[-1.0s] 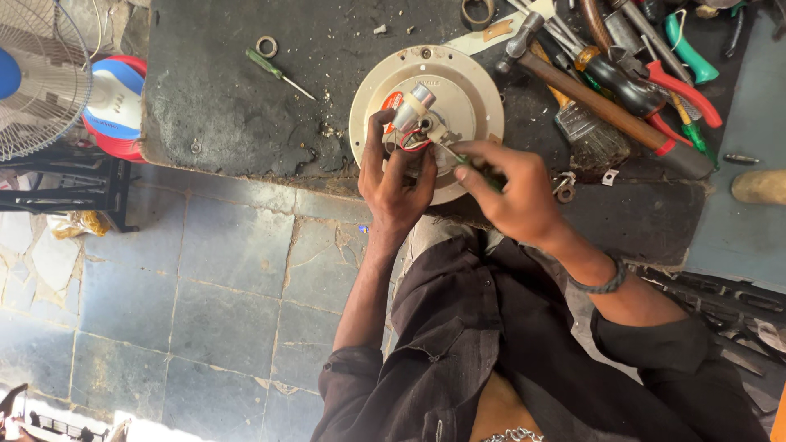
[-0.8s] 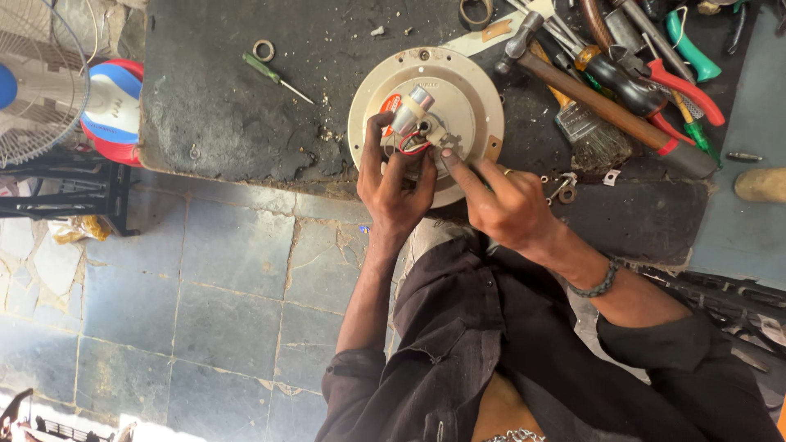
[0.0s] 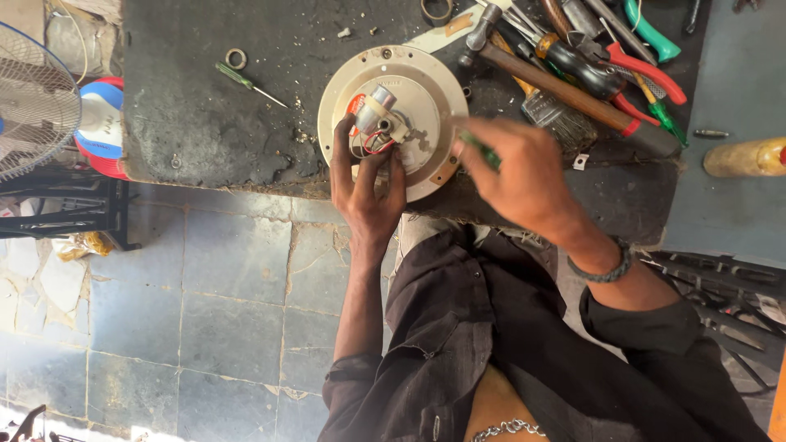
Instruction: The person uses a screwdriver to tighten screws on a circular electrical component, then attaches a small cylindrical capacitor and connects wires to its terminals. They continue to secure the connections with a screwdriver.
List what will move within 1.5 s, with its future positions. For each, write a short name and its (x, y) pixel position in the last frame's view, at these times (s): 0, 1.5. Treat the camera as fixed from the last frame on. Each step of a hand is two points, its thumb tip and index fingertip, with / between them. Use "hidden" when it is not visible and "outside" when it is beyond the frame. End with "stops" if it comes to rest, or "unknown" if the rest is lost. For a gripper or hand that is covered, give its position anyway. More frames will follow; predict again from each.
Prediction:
green-handled screwdriver: (476, 149) (476, 83)
motor shaft with cylindrical capacitor and wires: (376, 117) (387, 129)
left hand: (393, 155)/(387, 146) (409, 144)/(382, 71)
right hand: (454, 141)/(450, 120) (543, 184)/(541, 143)

